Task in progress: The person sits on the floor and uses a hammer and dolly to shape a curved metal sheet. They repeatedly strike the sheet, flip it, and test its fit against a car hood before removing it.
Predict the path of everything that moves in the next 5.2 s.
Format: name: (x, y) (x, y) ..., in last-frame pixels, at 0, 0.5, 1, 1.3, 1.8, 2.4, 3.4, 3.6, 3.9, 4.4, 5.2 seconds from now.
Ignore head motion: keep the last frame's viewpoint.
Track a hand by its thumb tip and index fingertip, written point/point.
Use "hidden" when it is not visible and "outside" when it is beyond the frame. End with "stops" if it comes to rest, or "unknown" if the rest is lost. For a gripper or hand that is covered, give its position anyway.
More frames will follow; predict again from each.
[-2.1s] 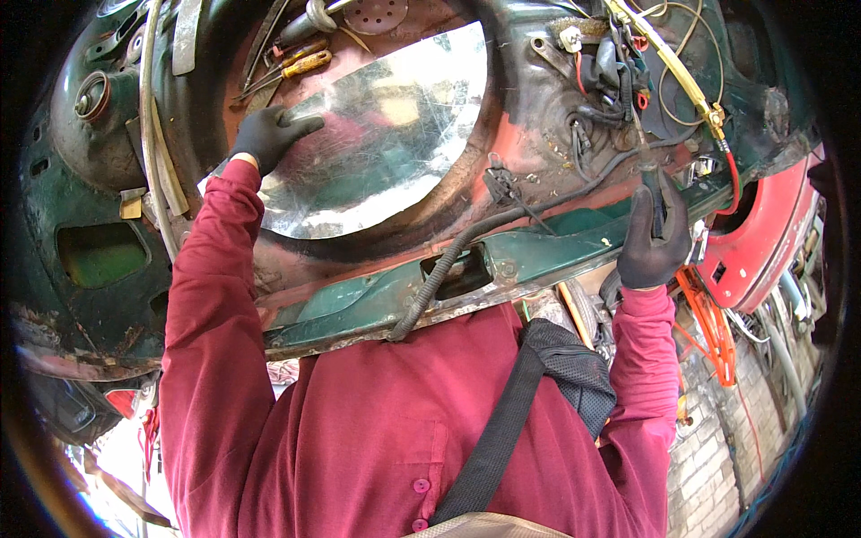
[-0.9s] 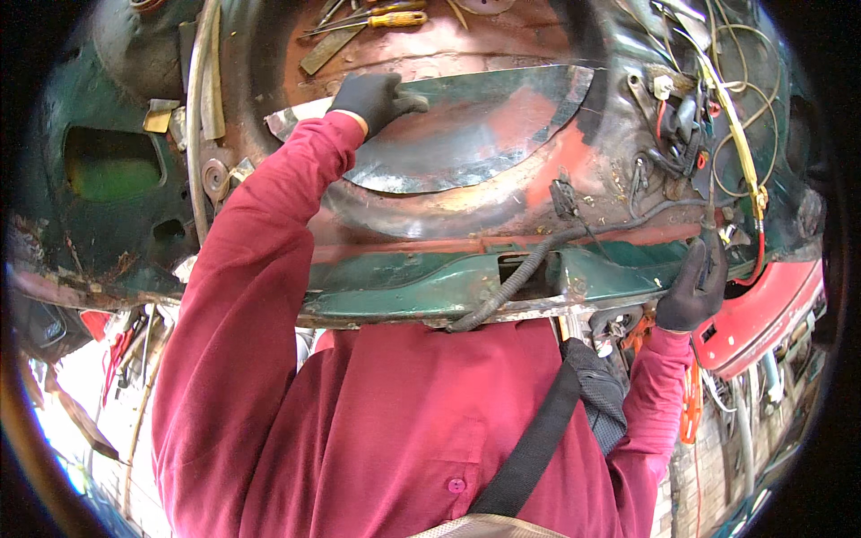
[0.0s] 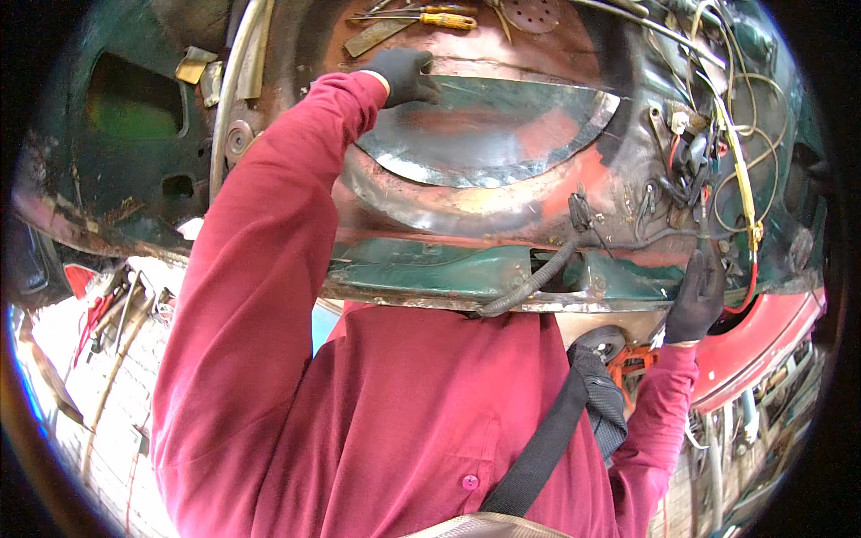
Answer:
curved shiny metal sheet: (471, 130) (468, 128) (462, 124) (461, 122) (457, 116) (463, 119) (460, 138) (455, 135) (458, 114) (461, 118) (466, 110)
pointed scribing screwdriver: (705, 231) (487, 168) (444, 173) (437, 175) (429, 153) (408, 161) (453, 104) (442, 87) (413, 153) (394, 156) (367, 124)
left hand: (430, 98)/(419, 71) (373, 98)/(377, 75) (375, 90)/(383, 80) (375, 92)/(383, 81) (379, 90)/(386, 78) (379, 89)/(387, 78) (380, 98)/(381, 81) stops
right hand: (696, 258)/(704, 242) (503, 178)/(498, 163) (457, 177)/(453, 176) (454, 179)/(451, 180) (443, 158)/(440, 159) (428, 164)/(419, 163) (474, 97)/(461, 83) (465, 94)/(447, 74) (430, 154)/(412, 150) (412, 156)/(413, 156) (386, 129)/(386, 129)

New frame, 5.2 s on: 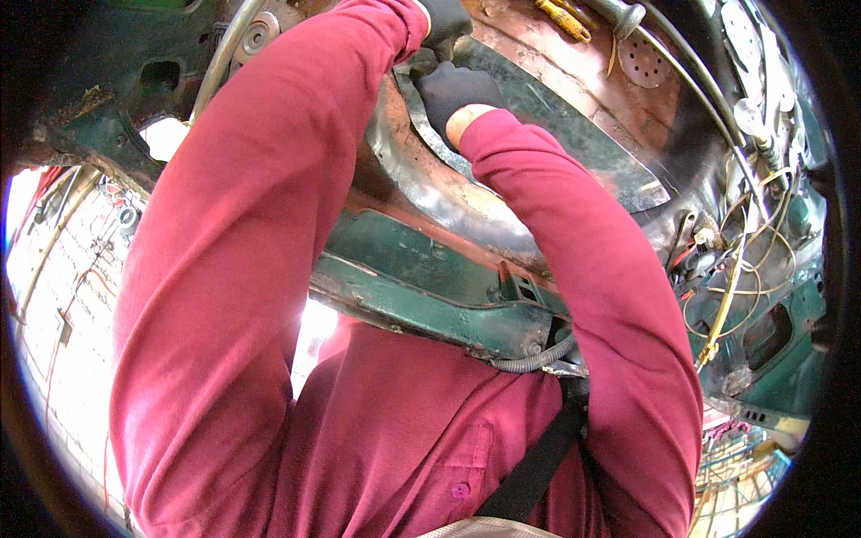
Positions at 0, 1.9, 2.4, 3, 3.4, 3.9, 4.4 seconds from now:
curved shiny metal sheet: (525, 110) (538, 107) (565, 73) (521, 119) (517, 126) (514, 131) (511, 135)
pointed scribing screwdriver: (417, 75) (686, 348) stops
left hand: (442, 56)/(448, 38) (534, 43)/(507, 13) outside (527, 76)/(492, 42) (524, 84)/(493, 55) (514, 97)/(492, 67) (513, 102)/(486, 65)
right hand: (437, 92)/(435, 90) (664, 357)/(683, 352) (665, 355)/(683, 349) stops

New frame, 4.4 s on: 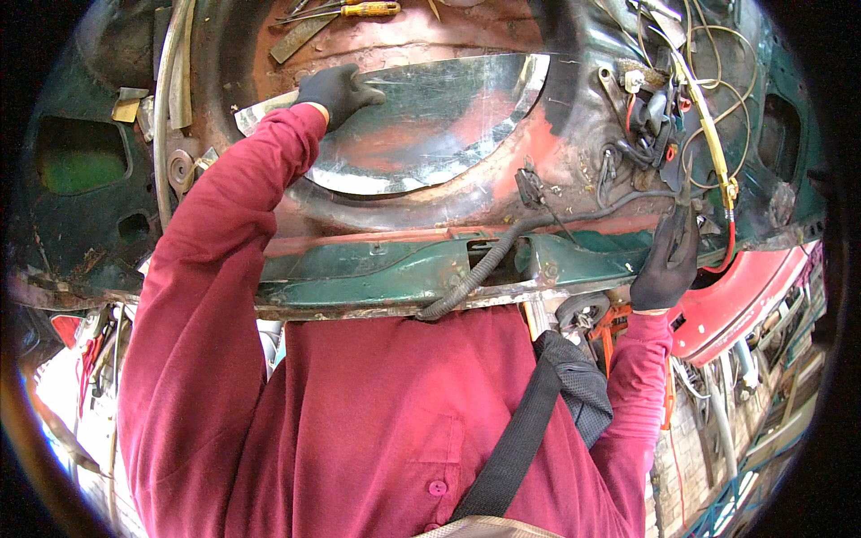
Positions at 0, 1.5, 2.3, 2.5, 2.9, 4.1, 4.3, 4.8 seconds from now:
curved shiny metal sheet: (404, 124) (414, 97) (410, 114) stops
pointed scribing screwdriver: (683, 196) (683, 195) (684, 196) (681, 189) (531, 128) hidden hidden hidden
left hand: (384, 98)/(350, 85) (366, 59)/(327, 61) (380, 90)/(349, 83) (378, 92)/(350, 81) (371, 101)/(355, 75) (374, 100)/(362, 69) stops
right hand: (668, 221)/(684, 202) (669, 222)/(686, 203) (669, 222)/(686, 203) (665, 219)/(680, 199) (560, 150)/(547, 125) (486, 130)/(484, 130) (499, 134)/(497, 134) (477, 154)/(477, 155)

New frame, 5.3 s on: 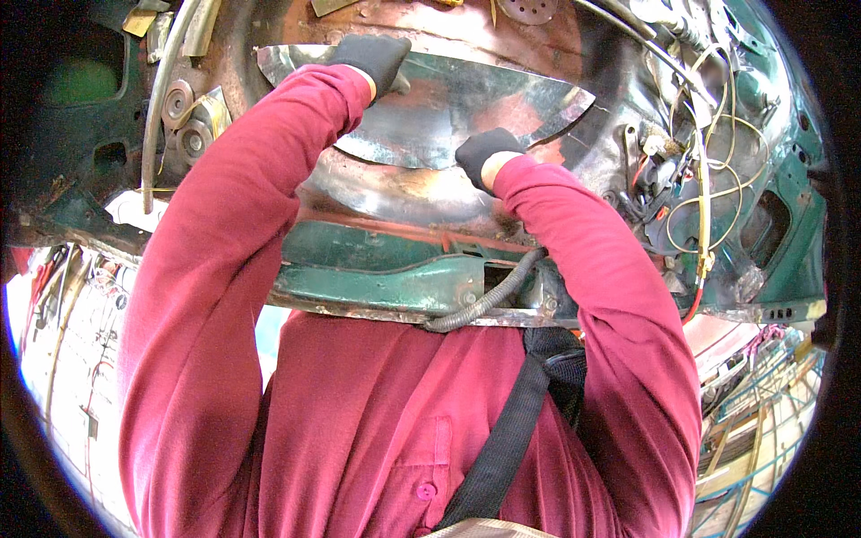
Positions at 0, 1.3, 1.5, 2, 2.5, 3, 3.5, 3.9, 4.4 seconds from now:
curved shiny metal sheet: (428, 108) (186, 263) (96, 383) (221, 420) (279, 408) (290, 388) (240, 350) (203, 330) (210, 240)
pointed scribing screwdriver: hidden (660, 252) hidden hidden hidden (307, 371) (226, 314) (193, 292) (215, 228)
right hand: (477, 165)/(473, 162) (636, 273)/(661, 255) (627, 259)/(653, 243) (631, 269)/(667, 237) (653, 241)/(684, 217) (355, 370)/(321, 370) (235, 329)/(232, 310) (202, 306)/(210, 298) (221, 237)/(230, 236)

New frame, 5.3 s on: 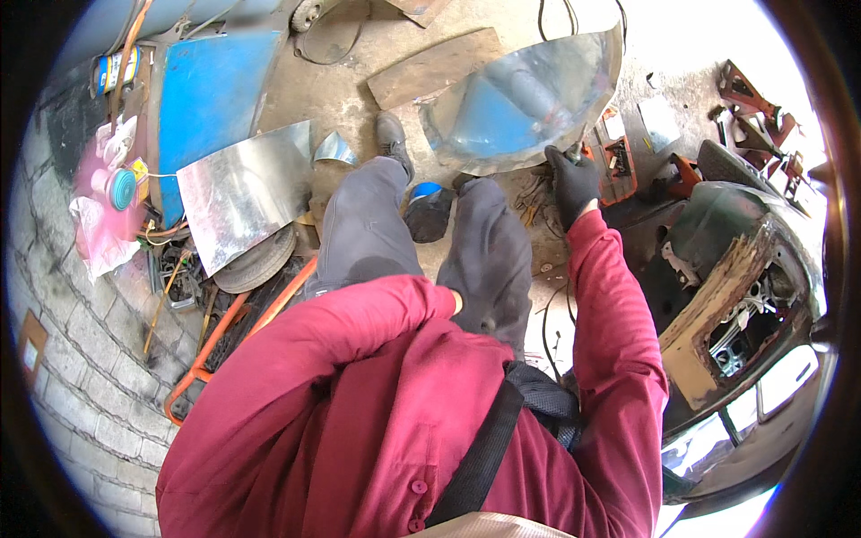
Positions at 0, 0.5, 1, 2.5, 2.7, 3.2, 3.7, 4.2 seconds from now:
curved shiny metal sheet: (525, 105) (473, 79) (475, 81) (461, 89) (453, 69) (442, 73) stops
pointed scribing screwdriver: (574, 151) (525, 118) (529, 114) (531, 116) (516, 97) (503, 90) (480, 99) (481, 114)
small blue stool with black seat: (429, 213) (434, 194) (430, 188) (430, 188) (430, 188) (430, 188) (430, 188) hidden
left hand: (469, 336)/(468, 325) (455, 228)/(463, 227) (470, 164)/(470, 162) (351, 35)/(357, 24) (363, 36)/(367, 29) (350, 40)/(356, 28) (348, 54)/(356, 42) (396, 72)/(399, 61)
right hand: (551, 147)/(546, 154) (506, 117)/(502, 126) (509, 109)/(506, 116) (510, 111)/(509, 115) (498, 96)/(497, 100) (488, 91)/(493, 98) (469, 107)/(473, 108) (472, 122)/(481, 117)

